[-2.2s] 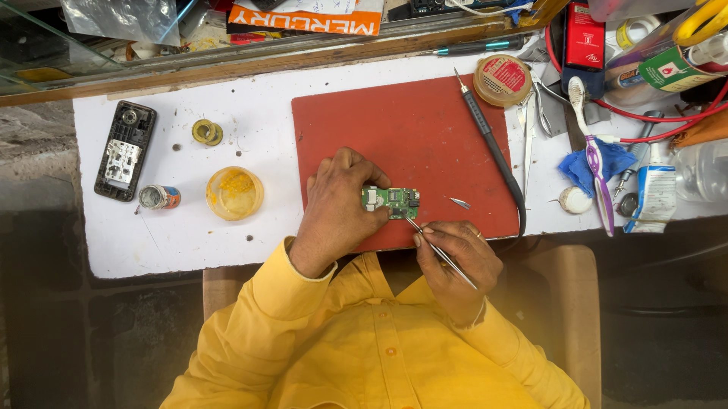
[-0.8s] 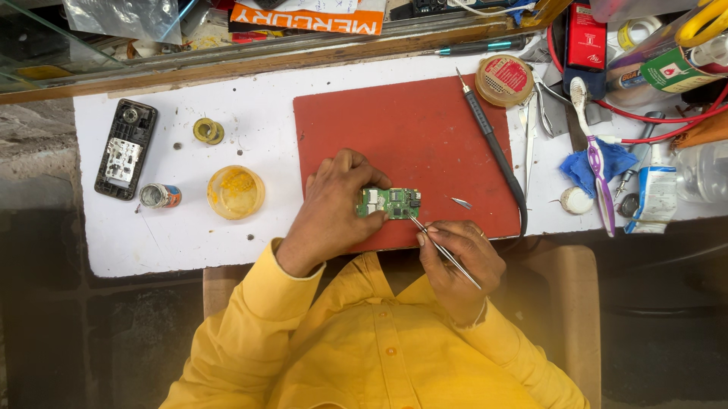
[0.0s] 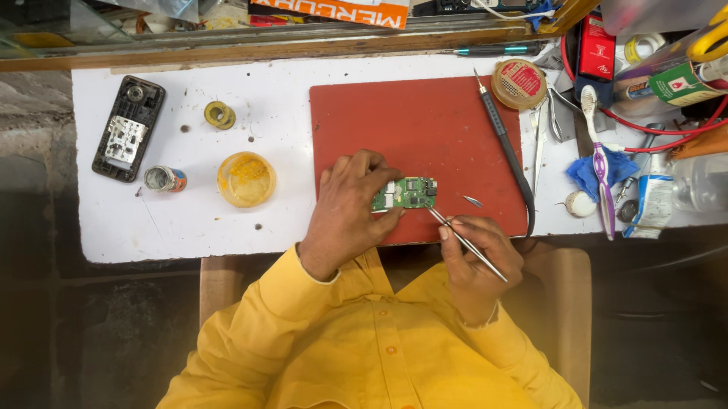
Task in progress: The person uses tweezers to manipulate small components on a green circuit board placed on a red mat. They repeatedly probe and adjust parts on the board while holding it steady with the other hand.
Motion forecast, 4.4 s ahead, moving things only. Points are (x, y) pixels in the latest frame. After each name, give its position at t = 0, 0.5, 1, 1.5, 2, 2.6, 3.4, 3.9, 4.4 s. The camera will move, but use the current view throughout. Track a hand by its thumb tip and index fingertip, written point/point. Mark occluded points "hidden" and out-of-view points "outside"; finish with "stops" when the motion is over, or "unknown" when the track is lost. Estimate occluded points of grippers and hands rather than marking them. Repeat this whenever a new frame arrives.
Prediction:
metal curved-tip tweezers: (469, 245) (484, 247) (529, 249) (516, 244) (414, 246) (427, 227) (477, 238) (463, 244) (447, 231)
green phone circuit board: (405, 193) (402, 196) (395, 196) (386, 196) (386, 196) (386, 196) (386, 196) (386, 196) (414, 189)
clear tub of yellow flux paste: (246, 180) (246, 180) (246, 180) (246, 180) (331, 212) (344, 214) (237, 178) (234, 171) (234, 171)
left hand: (397, 212)/(398, 182) (401, 213)/(400, 183) (396, 218)/(392, 181) (291, 198)/(205, 168) (340, 232)/(299, 184) (344, 240)/(321, 183) (273, 195)/(209, 155) (382, 195)/(373, 185) (404, 184)/(397, 175)
right hand: (447, 229)/(457, 223) (464, 231)/(474, 226) (508, 229)/(525, 226) (495, 232)/(509, 223) (388, 230)/(393, 221) (401, 219)/(402, 209) (458, 228)/(468, 220) (452, 237)/(459, 226) (442, 232)/(449, 231)

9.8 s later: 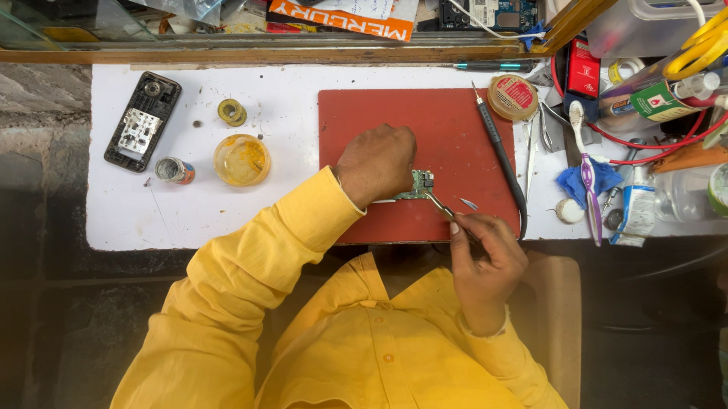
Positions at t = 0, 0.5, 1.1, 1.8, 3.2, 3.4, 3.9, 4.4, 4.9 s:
metal curved-tip tweezers: (453, 218) (446, 222) (442, 222) (447, 224) (435, 226) stops
right hand: (456, 225)/(459, 216) (444, 229)/(450, 223) (441, 229)/(442, 224) (451, 230)/(451, 222) (436, 232)/(435, 223) stops

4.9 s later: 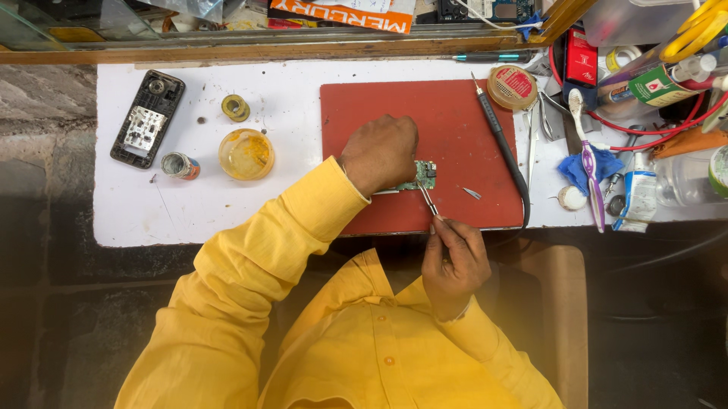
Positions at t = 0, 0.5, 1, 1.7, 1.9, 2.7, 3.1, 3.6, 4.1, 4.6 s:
metal curved-tip tweezers: (436, 215) (451, 213) (457, 212) (480, 202) (473, 202) (456, 203) (457, 203) (464, 203) (477, 204) (475, 204)
left hand: (405, 169)/(398, 158) (403, 169)/(400, 160) (404, 170)/(400, 166) (409, 199)/(404, 170) (403, 201)/(404, 163) (403, 197)/(406, 183) (404, 198)/(409, 183) (404, 199)/(406, 184) (404, 189)/(404, 187) (406, 191)/(407, 183)
right hand: (435, 216)/(438, 208) (452, 219)/(456, 211) (459, 222)/(463, 213) (485, 214)/(492, 197) (476, 212)/(483, 196) (462, 210)/(465, 200) (463, 210)/(466, 199) (469, 211)/(474, 198) (476, 215)/(483, 195) (474, 216)/(482, 195)

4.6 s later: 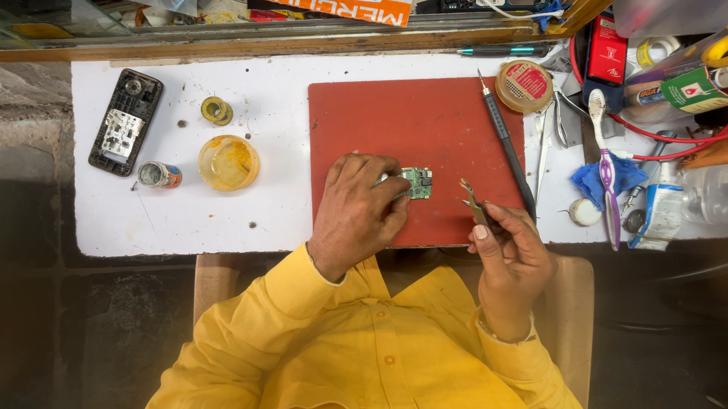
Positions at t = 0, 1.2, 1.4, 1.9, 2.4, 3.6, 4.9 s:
metal curved-tip tweezers: (480, 215) (447, 220) (446, 220) (449, 220) (447, 223) (445, 222) (453, 230)
left hand: (403, 200)/(404, 190) (394, 212)/(401, 172) (394, 212)/(401, 173) (398, 211)/(400, 177) (399, 202)/(404, 175) (399, 207)/(408, 170) (400, 208)/(413, 163)
right hand: (478, 227)/(488, 204) (457, 229)/(458, 217) (458, 228)/(459, 216) (459, 229)/(462, 217) (457, 231)/(458, 219) (452, 230)/(455, 219) (462, 238)/(467, 227)

